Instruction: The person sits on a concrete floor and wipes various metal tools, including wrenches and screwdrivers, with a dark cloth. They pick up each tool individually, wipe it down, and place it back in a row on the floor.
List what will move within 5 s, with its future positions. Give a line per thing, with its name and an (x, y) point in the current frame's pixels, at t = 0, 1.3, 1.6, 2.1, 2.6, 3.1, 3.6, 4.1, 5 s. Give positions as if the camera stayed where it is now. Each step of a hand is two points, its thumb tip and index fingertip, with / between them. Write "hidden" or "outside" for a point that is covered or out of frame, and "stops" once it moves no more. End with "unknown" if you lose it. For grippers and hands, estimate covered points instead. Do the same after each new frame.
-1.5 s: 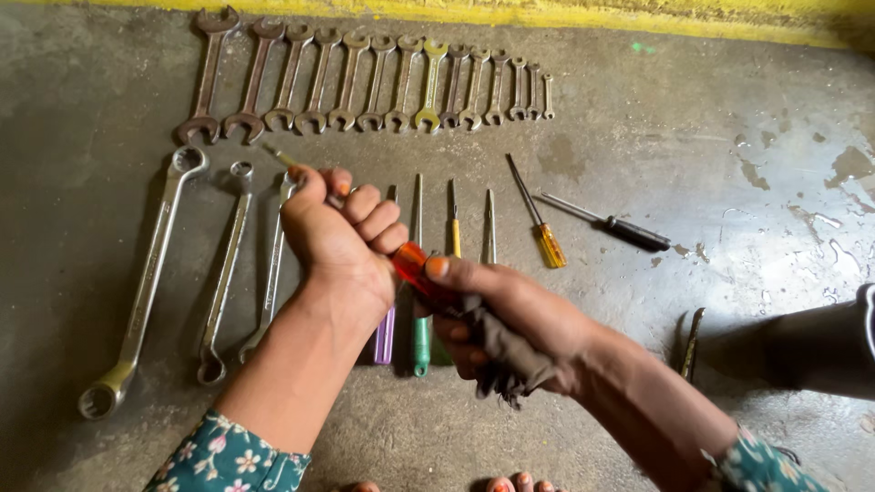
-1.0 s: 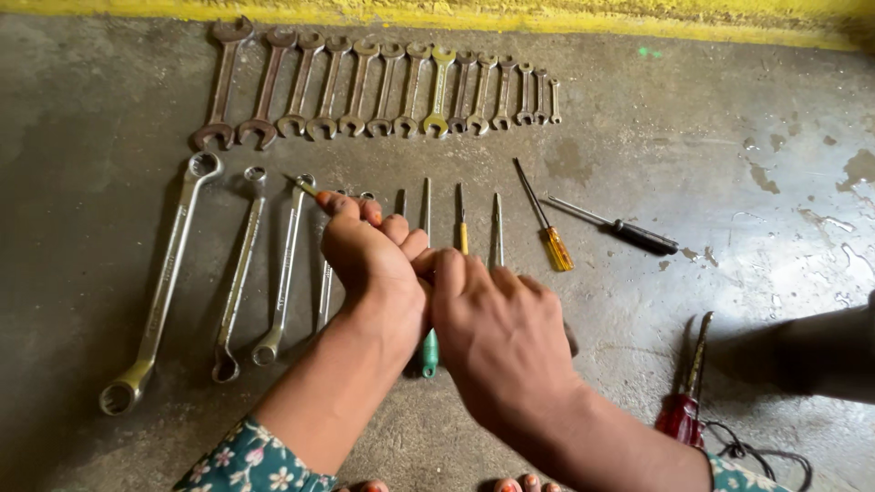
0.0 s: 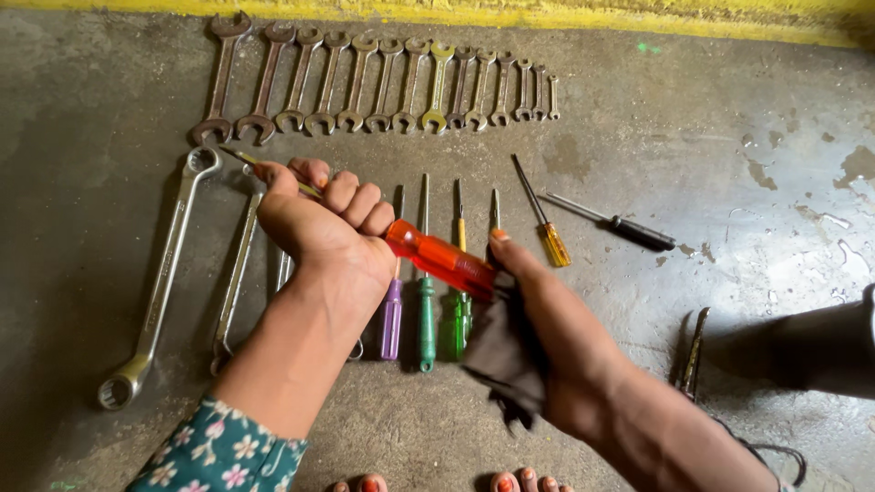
large orange-red handled screwdriver: (372, 230) (390, 189) (472, 206) (511, 207) (521, 211) (519, 210) (514, 244) (489, 231) (530, 227)
dark cloth: (506, 355) (492, 349) (507, 234) (490, 264) (509, 268) (512, 266) (613, 160) (586, 242) (499, 231)
left hand: (266, 166)/(316, 186) (430, 229)/(419, 190) (458, 284)/(431, 222) (456, 298)/(465, 311) (468, 299)/(472, 296) (467, 284)/(474, 304) (504, 280)/(497, 288) (484, 251)/(483, 251) (480, 286)/(481, 284)
right hand: (501, 260)/(489, 289) (500, 264)/(489, 278) (569, 164)/(522, 171) (495, 226)/(483, 215) (510, 222)/(496, 219) (511, 222)/(489, 220) (616, 126)/(609, 110) (568, 198)/(572, 200) (515, 259)/(503, 241)

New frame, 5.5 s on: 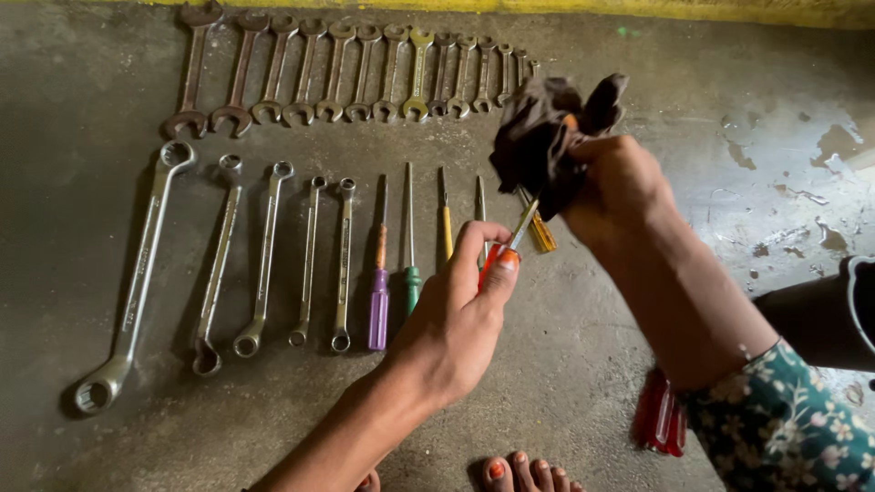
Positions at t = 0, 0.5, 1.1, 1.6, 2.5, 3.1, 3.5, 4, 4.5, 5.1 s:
large orange-red handled screwdriver: (522, 227) (422, 192) (468, 192) (435, 220) (360, 198) (376, 223) (393, 215) (369, 212) (383, 230) (393, 228)
dark cloth: (550, 137) (556, 188) (468, 268) (448, 296) (437, 285) (404, 280) (472, 324) (447, 305) (435, 314) (471, 322)
left hand: (504, 256)/(510, 264) (417, 223)/(442, 205) (430, 201)/(453, 178) (397, 128)/(402, 140) (308, 143)/(301, 147) (332, 161)/(339, 167) (345, 146)/(353, 158) (320, 155)/(325, 166) (329, 169)/(337, 178) (338, 153)/(350, 167)
right hand: (573, 142)/(553, 128) (581, 196)/(556, 166) (457, 229)/(466, 213) (476, 200)/(444, 267) (442, 284)/(463, 257) (420, 288)/(452, 255) (425, 285)/(415, 302) (435, 325)/(454, 293) (453, 305)/(466, 282) (429, 310)/(438, 306)

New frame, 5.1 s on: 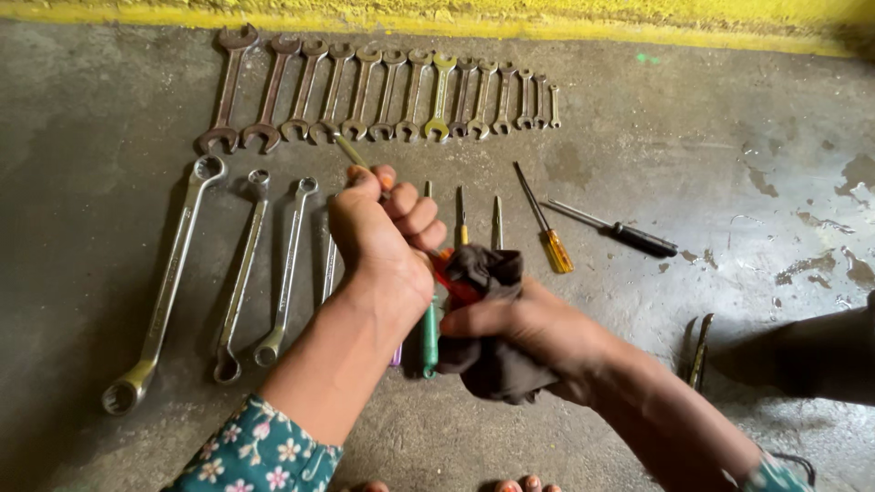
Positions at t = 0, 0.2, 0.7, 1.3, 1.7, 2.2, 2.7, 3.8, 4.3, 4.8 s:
large orange-red handled screwdriver: (418, 241) (387, 234) (417, 242) (466, 210) (531, 245) (537, 246) (542, 241) (477, 207) (530, 180) (459, 208)
dark cloth: (492, 335) (457, 332) (507, 329) (559, 278) (541, 248) (613, 171) (539, 244) (616, 215) (524, 237) (506, 283)
left hand: (368, 169)/(380, 182) (334, 178)/(342, 187) (409, 200)/(413, 209) (467, 269)/(457, 238) (497, 296)/(500, 257) (500, 291)/(515, 259) (502, 292)/(524, 267) (468, 245)/(482, 212) (475, 187)/(477, 175) (455, 169)/(454, 164)
right hand: (451, 322)/(460, 318) (465, 323)/(486, 311) (456, 327)/(469, 332) (550, 261)/(519, 246) (529, 253)/(522, 241) (628, 163)/(622, 142) (538, 255)/(527, 251) (633, 218)/(634, 158) (505, 238)/(503, 230) (502, 223)/(486, 258)

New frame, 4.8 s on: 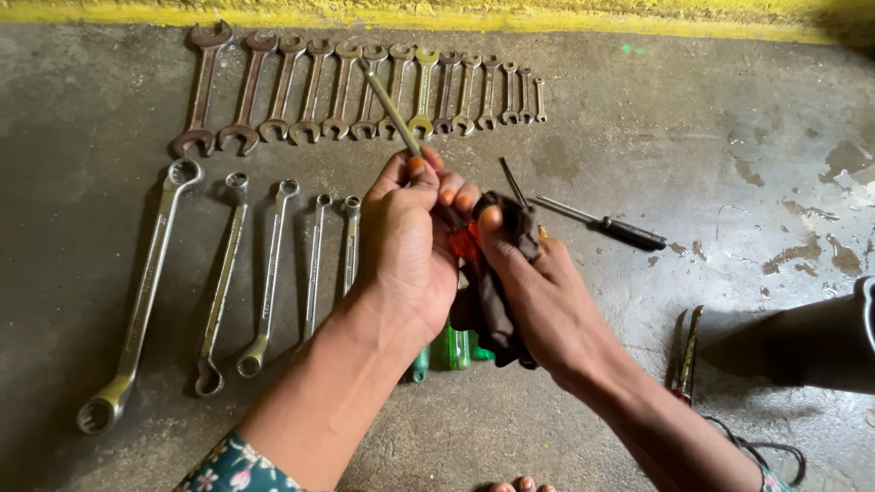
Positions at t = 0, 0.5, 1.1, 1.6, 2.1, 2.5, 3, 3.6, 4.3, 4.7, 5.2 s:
large orange-red handled screwdriver: (446, 212) (424, 215) (427, 243) (363, 225) (386, 251) (435, 220) (427, 238) (524, 289) (549, 280) (558, 273) (607, 258)
dark cloth: (495, 287) (487, 311) (491, 345) (492, 369) (599, 290) (649, 321) (669, 333) (602, 415) (594, 368) (600, 353) (639, 334)
maroon-handled flat screwdriver: (685, 376) (685, 376) (685, 376) (685, 376) (685, 376) (689, 411) (696, 418) (703, 387) stops
small dark red screwdriver: (686, 450) (686, 450) (686, 450) (686, 450) (684, 440) (683, 438) (683, 447) hidden hidden (702, 399) (702, 399)
small amber-handled screwdriver: (520, 194) (520, 194) (520, 194) (520, 194) (520, 194) (520, 194) (520, 194) (520, 194) (520, 194) (520, 194) (628, 191)
black-handled screwdriver: (603, 223) (603, 223) (603, 223) (603, 223) (603, 223) (603, 223) (603, 223) (603, 223) (603, 223) (603, 223) (629, 199)
left hand: (440, 173)/(439, 168) (406, 173)/(406, 172) (407, 206)/(406, 206) (341, 173)/(339, 170) (355, 197)/(360, 194) (413, 180)/(418, 170) (408, 192)/(420, 192) (515, 249)/(528, 255) (491, 295)/(488, 282) (490, 297)/(483, 279) (482, 301)/(473, 277)
right hand: (489, 227)/(474, 262) (472, 255)/(451, 272) (482, 263)/(455, 312) (469, 285)/(446, 345) (593, 292)/(609, 276) (658, 331)/(667, 303) (654, 335)/(681, 317) (550, 378)/(555, 385) (566, 340)/(567, 348) (575, 330)/(581, 339) (617, 309)/(620, 322)

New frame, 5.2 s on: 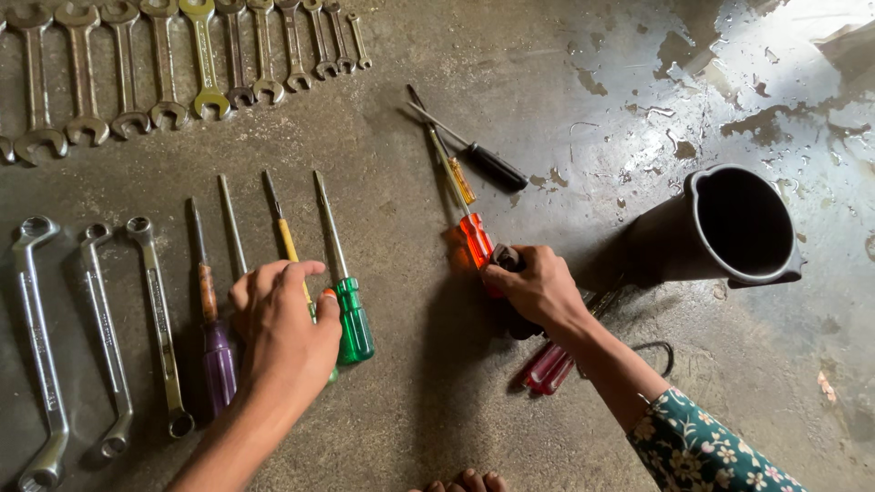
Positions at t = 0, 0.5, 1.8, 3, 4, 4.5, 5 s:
large orange-red handled screwdriver: (466, 215) (395, 252) (383, 257) (363, 263) stops
dark cloth: (511, 290) (434, 310) (408, 311) (362, 322) (181, 270) (197, 345) (235, 403)
maroon-handled flat screwdriver: (563, 353) (563, 353) (563, 353) (563, 353) (540, 386) (481, 349) outside
left hand: (332, 304)/(317, 277) (313, 312)/(299, 262) (323, 313)/(297, 268) (325, 295)/(319, 269) (158, 240)/(190, 246) (165, 312)/(228, 282) (207, 372)/(265, 342)
right hand: (485, 270)/(492, 280) (409, 323)/(436, 313) (382, 326)/(417, 307) (337, 303)/(378, 263) (573, 295)/(569, 304) (487, 317)/(529, 267) (299, 372)/(303, 348)

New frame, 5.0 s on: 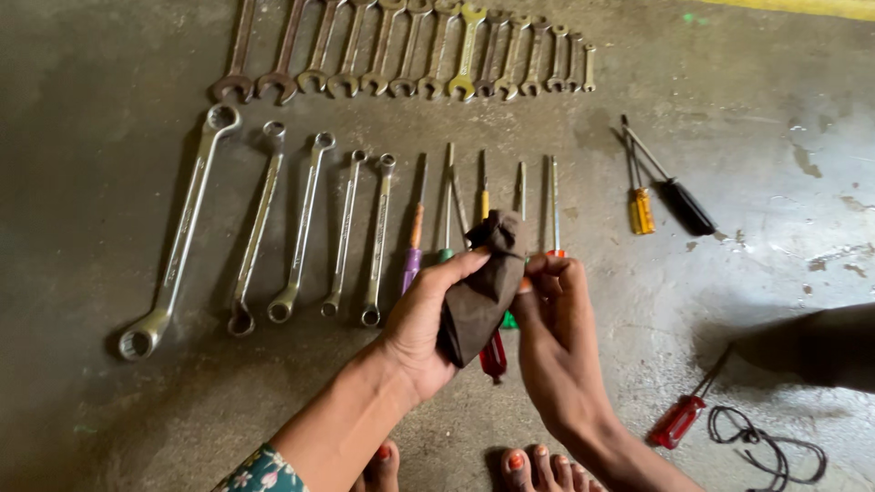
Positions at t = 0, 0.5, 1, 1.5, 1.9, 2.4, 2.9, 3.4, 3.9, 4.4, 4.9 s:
dark cloth: (483, 290) (525, 256) (526, 231) (538, 227) (555, 219) (575, 225) (571, 206) (741, 155) (499, 220) (503, 281) (508, 309)
maroon-handled flat screwdriver: (479, 294) (463, 264) (500, 256) (514, 242) (550, 238) (568, 232) (555, 226) (429, 211) (486, 150) (481, 195) (480, 182)
left hand: (486, 257)/(507, 259) (504, 243)/(512, 236) (491, 312)/(504, 269) (497, 281)/(481, 226) (518, 289)/(504, 261) (515, 263)/(512, 291) (539, 264)/(521, 290) (424, 238)/(443, 243) (481, 198)/(517, 187) (466, 172)/(509, 191) (464, 172)/(497, 196)
right hand: (521, 290)/(526, 275) (524, 287)/(568, 204) (535, 248)/(555, 191) (529, 260)/(553, 198) (558, 226)/(544, 223) (566, 263)/(549, 233) (569, 200)/(557, 173) (736, 142)/(746, 90) (493, 218)/(530, 133) (501, 205)/(469, 235) (499, 225)/(481, 227)

